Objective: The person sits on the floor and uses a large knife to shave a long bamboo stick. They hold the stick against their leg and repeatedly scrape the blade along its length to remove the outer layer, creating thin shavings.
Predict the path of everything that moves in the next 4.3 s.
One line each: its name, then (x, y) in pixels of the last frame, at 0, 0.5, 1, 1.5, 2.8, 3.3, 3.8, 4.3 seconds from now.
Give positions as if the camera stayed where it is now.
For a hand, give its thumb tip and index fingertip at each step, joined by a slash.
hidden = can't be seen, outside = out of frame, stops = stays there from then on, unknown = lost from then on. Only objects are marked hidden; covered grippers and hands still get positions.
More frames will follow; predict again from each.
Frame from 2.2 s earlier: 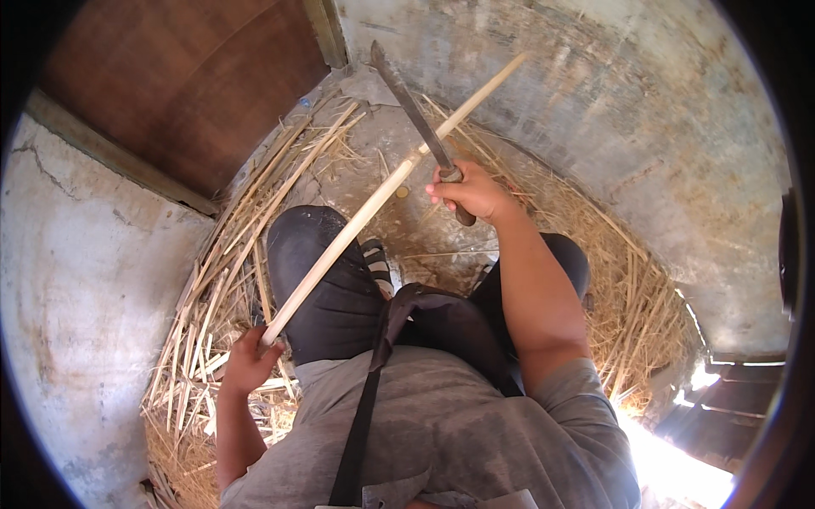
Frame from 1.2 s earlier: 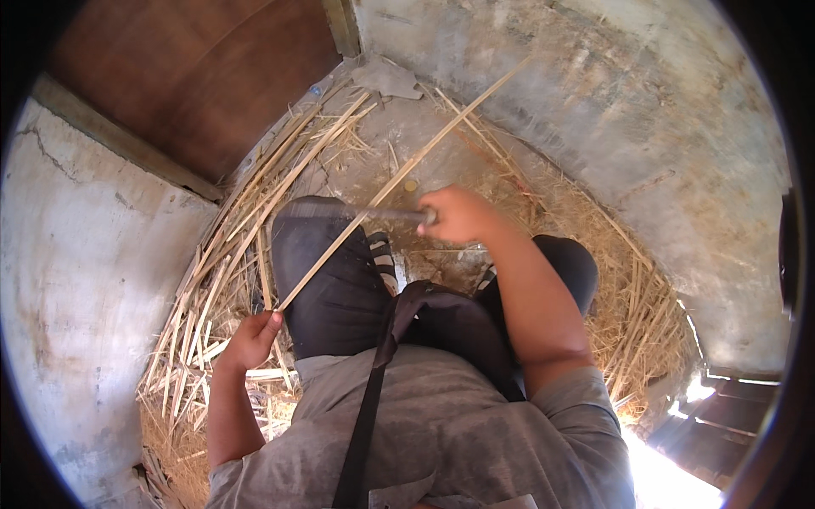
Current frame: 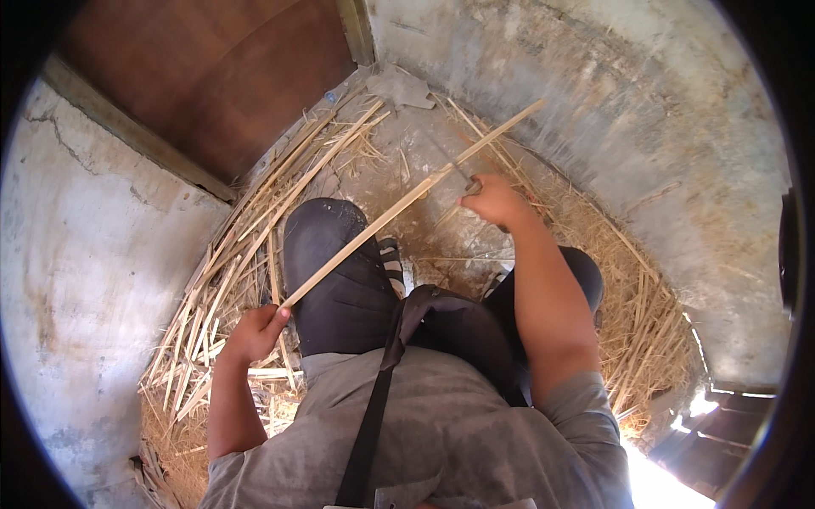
long bamboo strip: (415, 193) (397, 186) (418, 186) (418, 183) (407, 174) stops
large knife with wooden handle: (448, 159) (400, 176) (424, 203) (365, 232) (433, 167) (420, 158) (418, 180) (383, 187)
right hand: (458, 203)/(471, 187) (429, 214)/(446, 199) (428, 219)/(442, 200) (427, 242)/(432, 223) (445, 200)/(457, 184) (446, 203)/(458, 187) (437, 208)/(449, 198) (436, 221)/(443, 205)

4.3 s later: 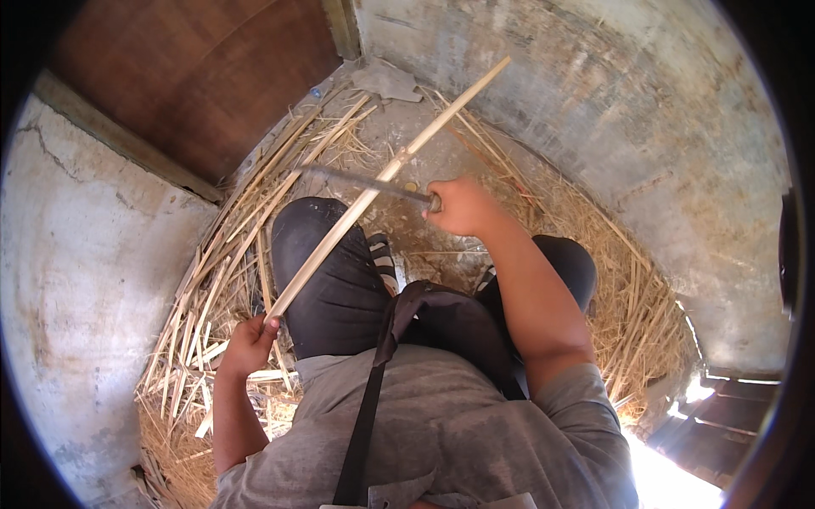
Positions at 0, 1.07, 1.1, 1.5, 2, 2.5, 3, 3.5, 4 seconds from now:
large knife with wooden handle: (372, 183) (466, 117) (464, 118) (417, 144) (410, 162) (425, 137) (410, 162) (423, 139) (418, 155)
right hand: (427, 216)/(433, 199) (456, 169)/(465, 165) (455, 169)/(463, 164) (439, 192)/(447, 184) (434, 209)/(440, 199) (441, 189)/(449, 179) (438, 216)/(443, 205) (441, 194)/(446, 185) (439, 208)/(447, 200)

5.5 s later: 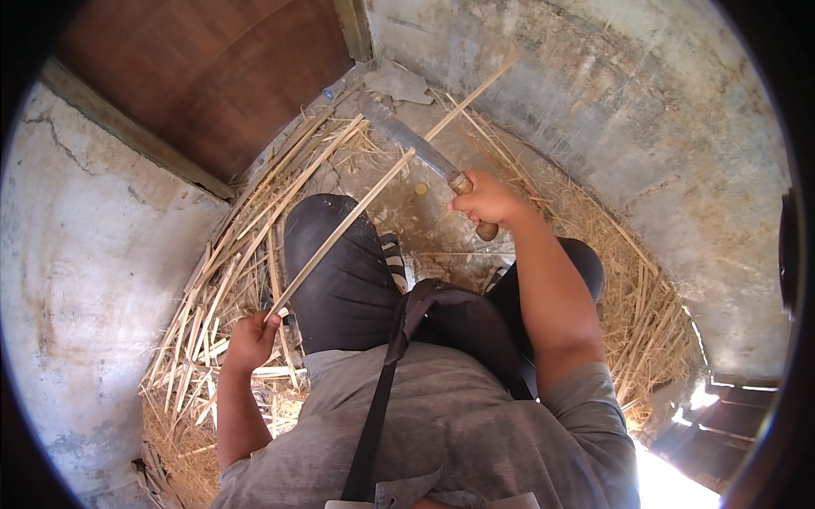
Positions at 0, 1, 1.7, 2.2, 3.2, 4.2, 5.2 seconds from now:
long bamboo strip: (397, 167) (403, 149) outside outside (269, 107) (346, 178) (296, 154)
large knife with wooden handle: (428, 155) (452, 122) (450, 67) outside (422, 87) (335, 228) (286, 257)
left hand: (279, 315)/(270, 327) (289, 315)/(285, 332) (262, 173)/(281, 187) (373, 85)/(380, 100) (150, 119)/(129, 57) (297, 308)/(300, 318) (280, 304)/(289, 311)
right hand: (451, 206)/(454, 196) (467, 174)/(477, 165) (447, 146)/(456, 133) outside (481, 164)/(485, 139) (415, 236)/(413, 208) (345, 220)/(335, 212)

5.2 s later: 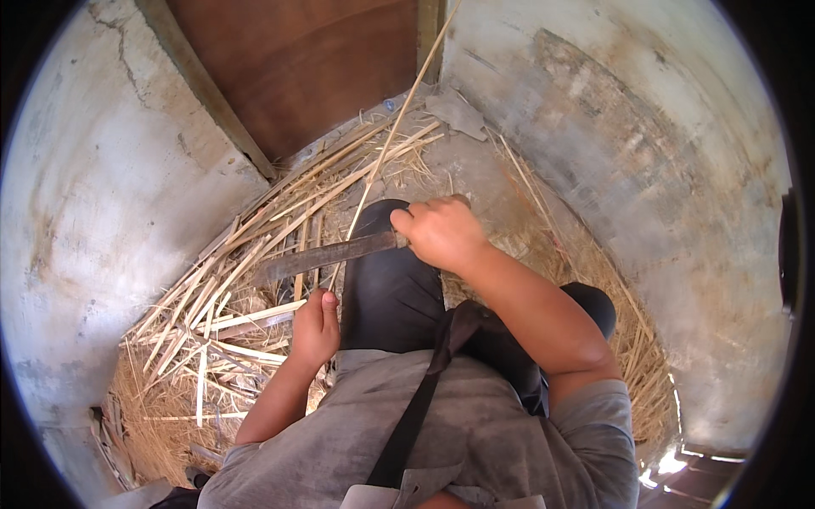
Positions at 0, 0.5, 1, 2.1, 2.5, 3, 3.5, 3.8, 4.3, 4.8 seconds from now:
long bamboo strip: (382, 155) (362, 147) (372, 152) (350, 145) (362, 149) (374, 148) (370, 149) (371, 148) (398, 158) (418, 180)
large knife with wooden handle: (350, 249) (328, 251) (342, 197) (330, 184) (321, 235) (349, 163) (348, 183) (346, 168) (375, 192) (389, 217)
left hand: (331, 294)/(333, 303) (319, 289)/(317, 295) (318, 298)/(331, 313) (319, 301)/(326, 309) (317, 297)/(323, 306) (322, 298)/(328, 306) (319, 305)/(327, 315) (323, 299)/(328, 306) (349, 303)/(345, 309) (351, 315)/(340, 324)
right hand: (417, 230)/(409, 220) (386, 224)/(381, 213) (408, 197)/(405, 182) (397, 186)/(397, 176) (385, 230)/(385, 214) (402, 220)/(404, 207) (420, 186)/(420, 174) (393, 224)/(398, 202) (444, 206)/(442, 188) (453, 227)/(450, 212)

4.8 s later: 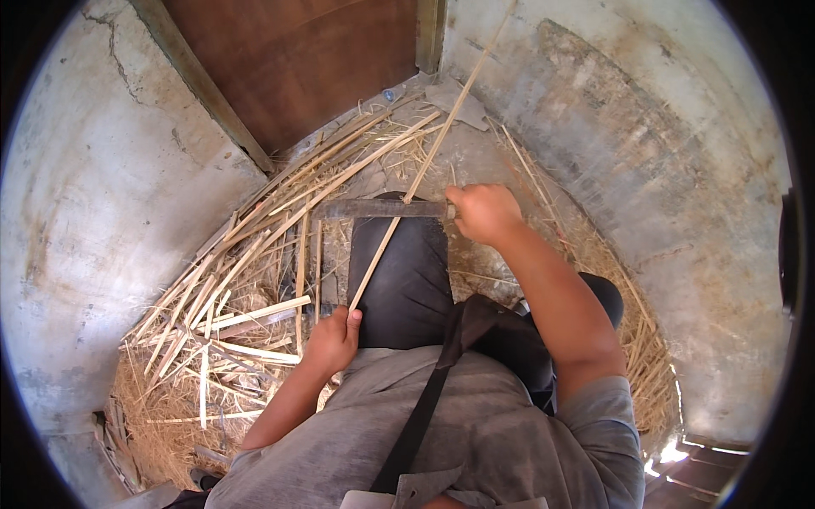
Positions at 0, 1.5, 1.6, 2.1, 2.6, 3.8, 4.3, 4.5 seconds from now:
large knife with wooden handle: (395, 209) (390, 247) (383, 255) (387, 190) (391, 208) (376, 233) (388, 206) (387, 218)
right hand: (462, 218)/(458, 203) (453, 240)/(446, 227) (446, 243)/(439, 230) (441, 229)/(431, 210) (455, 202)/(449, 193) (441, 240)/(435, 226) (453, 218)/(449, 202) (454, 226)/(448, 212)

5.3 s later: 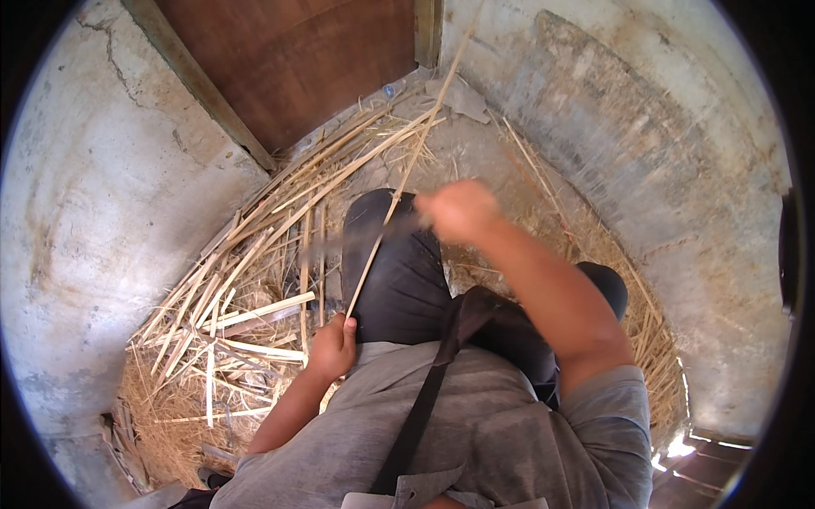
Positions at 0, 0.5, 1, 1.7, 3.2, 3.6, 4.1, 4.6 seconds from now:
long bamboo strip: (409, 171) (418, 170) (409, 166) (411, 171) (413, 169) (418, 169) (418, 169) (429, 171)
large knife with wooden handle: (379, 234) (386, 194) (392, 197) (397, 201) (396, 199) (384, 243) (390, 193) (412, 207)
right hand: (447, 217)/(440, 207) (446, 227)/(438, 212) (456, 210)/(454, 195) (460, 213)/(457, 198) (462, 207)/(459, 193) (439, 245)/(434, 233) (446, 222)/(444, 205) (473, 204)/(467, 195)

